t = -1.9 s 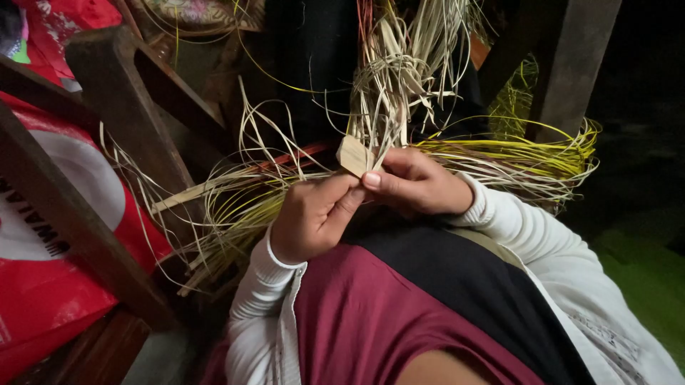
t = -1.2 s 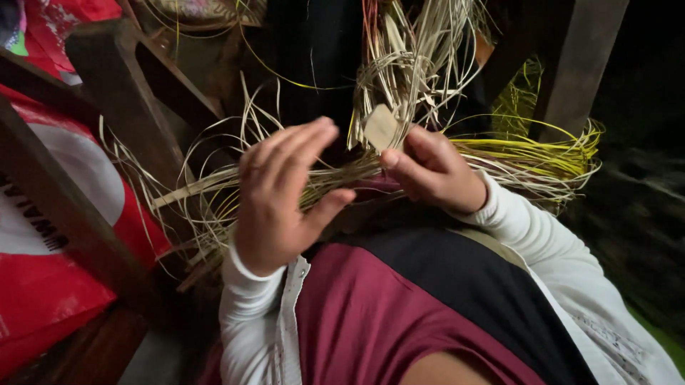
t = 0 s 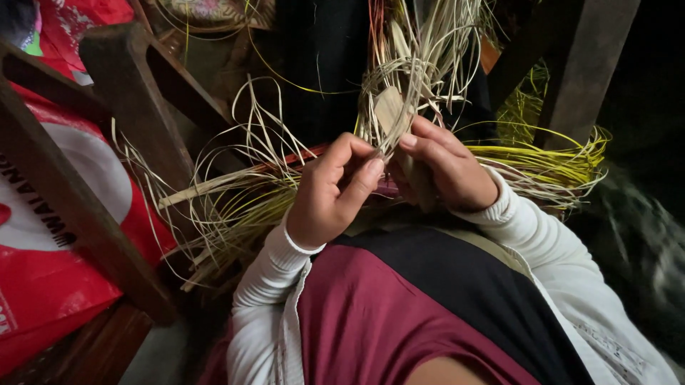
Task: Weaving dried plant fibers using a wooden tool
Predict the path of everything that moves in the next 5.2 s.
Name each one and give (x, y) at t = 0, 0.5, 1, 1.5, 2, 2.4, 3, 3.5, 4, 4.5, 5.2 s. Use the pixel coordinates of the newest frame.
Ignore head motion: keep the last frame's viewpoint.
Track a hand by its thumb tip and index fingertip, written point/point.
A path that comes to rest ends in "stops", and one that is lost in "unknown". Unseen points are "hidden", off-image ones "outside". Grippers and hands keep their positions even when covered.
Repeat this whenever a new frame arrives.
flat wooden tool: (393, 120) (387, 128) (425, 123) (379, 141) (457, 122) (376, 137) (381, 136) (455, 99) (381, 135) (447, 102) (371, 146)
small bunch of pale fiber strips: (394, 134) (392, 135) (379, 161) (371, 150) (395, 161) (372, 158) (371, 160) (401, 153) (391, 155) (408, 172) (396, 157)
left hand: (379, 161)/(379, 163) (381, 157)/(376, 158) (355, 176)/(359, 175) (369, 172)/(366, 171) (362, 176)/(362, 181) (368, 178)/(368, 178) (378, 177)/(373, 173) (375, 169)/(372, 176) (381, 175)/(384, 182) (374, 175)/(382, 190) (374, 184)/(367, 194)
right hand: (398, 159)/(373, 127) (391, 156)/(378, 151) (438, 137)/(437, 151) (388, 179)/(360, 152) (460, 115)/(451, 137) (388, 177)/(364, 149) (380, 164)/(367, 153) (468, 106)/(453, 122) (386, 172)/(366, 131) (458, 109)/(435, 134) (373, 168)/(362, 172)

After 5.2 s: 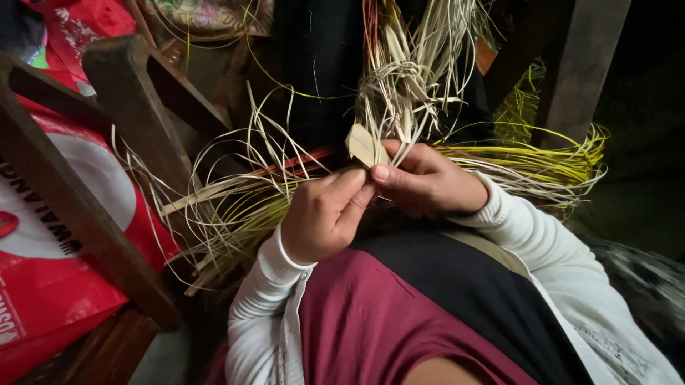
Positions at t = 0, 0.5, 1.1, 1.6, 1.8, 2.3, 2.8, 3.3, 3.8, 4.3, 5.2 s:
flat wooden tool: (367, 150) (370, 150) (409, 132) (383, 135) (386, 135) (372, 141) (380, 167) (403, 129) (378, 146) (382, 160) (398, 136)
small bunch of pale fiber strips: (392, 160) (396, 160) (375, 177) (376, 165) (393, 154) (391, 151) (366, 209) (329, 174) (405, 151) (387, 171) (356, 101)
left hand: (371, 187)/(365, 197) (369, 184)/(370, 200) (346, 193)/(350, 210) (374, 183)/(366, 161) (373, 172)/(376, 174) (373, 173)/(377, 179) (342, 223)/(346, 236) (298, 224)/(295, 223) (371, 185)/(374, 186) (383, 197)/(387, 200) (347, 122)/(358, 129)
right hand: (369, 171)/(360, 175) (384, 181)/(364, 174) (415, 141)/(411, 160) (386, 165)/(380, 132) (387, 161)/(380, 124) (383, 166)/(365, 159) (393, 172)/(387, 197) (413, 146)/(409, 161) (383, 178)/(361, 138) (392, 182)/(390, 198) (419, 134)/(369, 124)

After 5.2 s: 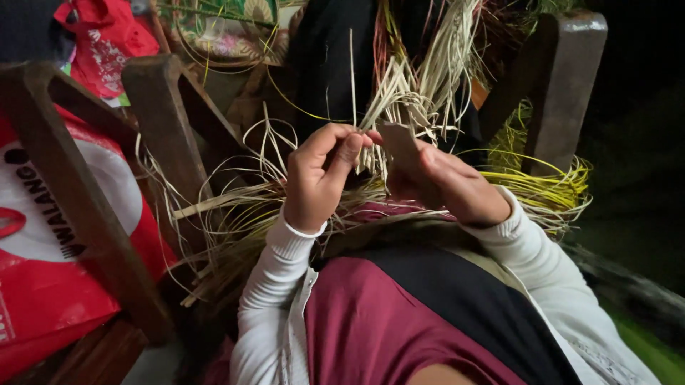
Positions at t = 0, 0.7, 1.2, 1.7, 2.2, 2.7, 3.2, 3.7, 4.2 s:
flat wooden tool: (405, 153) (394, 126) (510, 40) (382, 136) (384, 147) (434, 121) (373, 145) (532, 119) (376, 147)
small bunch of pale fiber strips: (369, 120) (381, 149) (378, 153) (383, 150) (382, 169) (357, 131) (401, 145) (342, 115) (378, 118)
left hand: (361, 137)/(370, 144) (371, 163)/(380, 173) (356, 178)/(363, 189) (366, 161)/(375, 171) (372, 179)/(377, 191) (336, 164)/(344, 171) (379, 175)/(383, 179) (324, 143)/(337, 154) (357, 150)/(366, 156)
right hand: (424, 151)/(379, 142) (399, 149)/(392, 100) (507, 62)/(529, 15) (392, 155)/(396, 142) (395, 154)/(398, 174) (446, 123)/(434, 109) (376, 174)/(369, 164) (574, 90)/(519, 111) (402, 160)/(363, 124)

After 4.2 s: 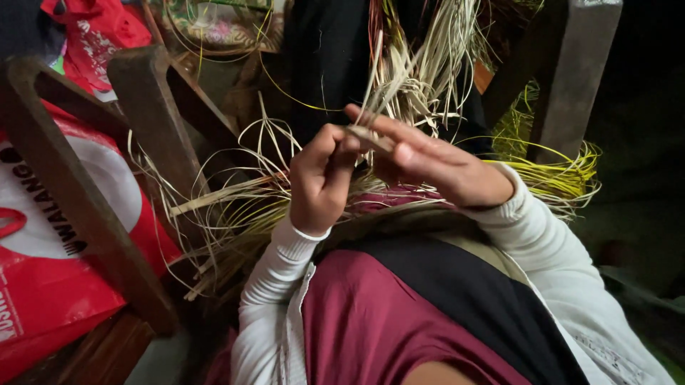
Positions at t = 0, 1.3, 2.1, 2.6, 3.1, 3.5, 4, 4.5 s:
flat wooden tool: (370, 140) (573, 71) (517, 178) (502, 137) (479, 154) (428, 179) (433, 144) (525, 138)
small bunch of pale fiber strips: (372, 109) (416, 123) (443, 193) (429, 168) (372, 96) (369, 118) (380, 123) (365, 110)
left hand: (351, 143)/(362, 149) (362, 162)/(368, 178) (408, 202)/(399, 205) (410, 195)/(403, 189) (348, 147)/(366, 132) (332, 143)/(375, 87) (404, 199)/(356, 98) (344, 162)/(361, 148)
right hand: (398, 153)/(357, 115) (600, 32)/(569, 35) (518, 199)/(498, 177) (541, 151)/(556, 126) (461, 188)/(465, 125) (399, 206)/(394, 163) (389, 169)/(392, 148) (459, 149)/(459, 141)

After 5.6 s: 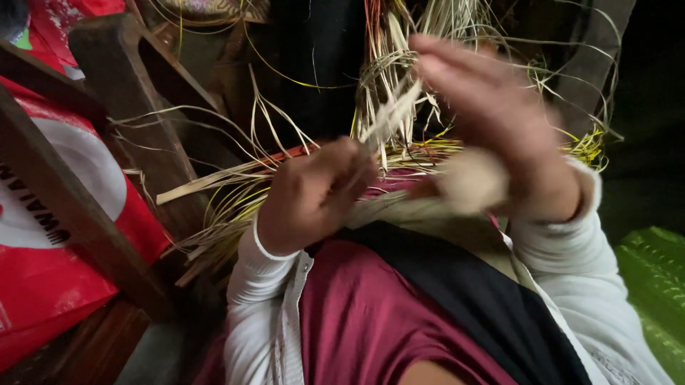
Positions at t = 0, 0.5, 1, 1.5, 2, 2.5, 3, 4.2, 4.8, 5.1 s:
flat wooden tool: (472, 180) (453, 219) (439, 249) (548, 189) (677, 117) (430, 60) (563, 29) (430, 49) (402, 43) (461, 26)
small bunch of pale fiber strips: (391, 115) (412, 163) (406, 213) (413, 195) (394, 183) stops
knotted bundle of pale, red and yellow fibers: (390, 66) (390, 66) (390, 66) (390, 66) (390, 66) (388, 61) (364, 64) (371, 62) stops
long sheaf of cream fiber strands: (447, 19) (447, 19) (447, 19) (447, 19) (447, 19) (447, 19) (447, 19) (447, 19) (447, 19) (433, 4)
left hand: (373, 180)/(366, 177) (303, 193)/(313, 193) (380, 248)/(367, 228) (288, 212)/(291, 212) (346, 97)/(332, 85) outside/(359, 18) (379, 71)/(342, 18) (383, 77)/(342, 19) (376, 87)/(343, 20) (381, 84)/(344, 21)
right hand: (434, 150)/(422, 74) (545, 167)/(548, 122) (435, 229)/(424, 216) unknown

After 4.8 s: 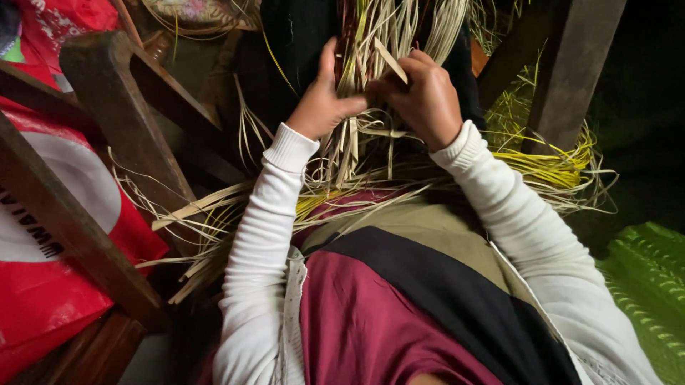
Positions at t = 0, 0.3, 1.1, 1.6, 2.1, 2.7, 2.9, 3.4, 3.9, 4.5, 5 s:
flat wooden tool: (392, 62) (448, 48) (456, 102) (472, 92) (449, 119) (473, 92) (473, 89) (450, 99) (449, 116) (447, 122) (445, 127)
knotted bundle of pale, red and yellow fibers: (361, 83) (362, 84) (382, 102) stops
long sheaf of cream fiber strands: (444, 30) (421, 27) (424, 62) (427, 68) (425, 70) (417, 84) (416, 78) (422, 77) (428, 74) (405, 88) (410, 86)
left hand: (368, 103)/(334, 38) (372, 100)/(335, 39) (402, 142)/(401, 106) (386, 158)/(394, 150) (389, 153)/(373, 155) (376, 172)/(370, 176) (390, 168)/(378, 154) (382, 148)/(378, 146) (383, 161)/(382, 156) (360, 160)/(351, 169) (361, 161)/(356, 172)
right hand: (375, 85)/(386, 83) (408, 59)/(419, 60) (416, 124)/(415, 112) (422, 109)/(439, 105) (395, 150)/(407, 130) (413, 110)/(430, 115) (409, 110)/(433, 99) (399, 121)/(414, 120) (398, 134)/(388, 126) (406, 135)/(395, 136) (388, 159)/(392, 159)

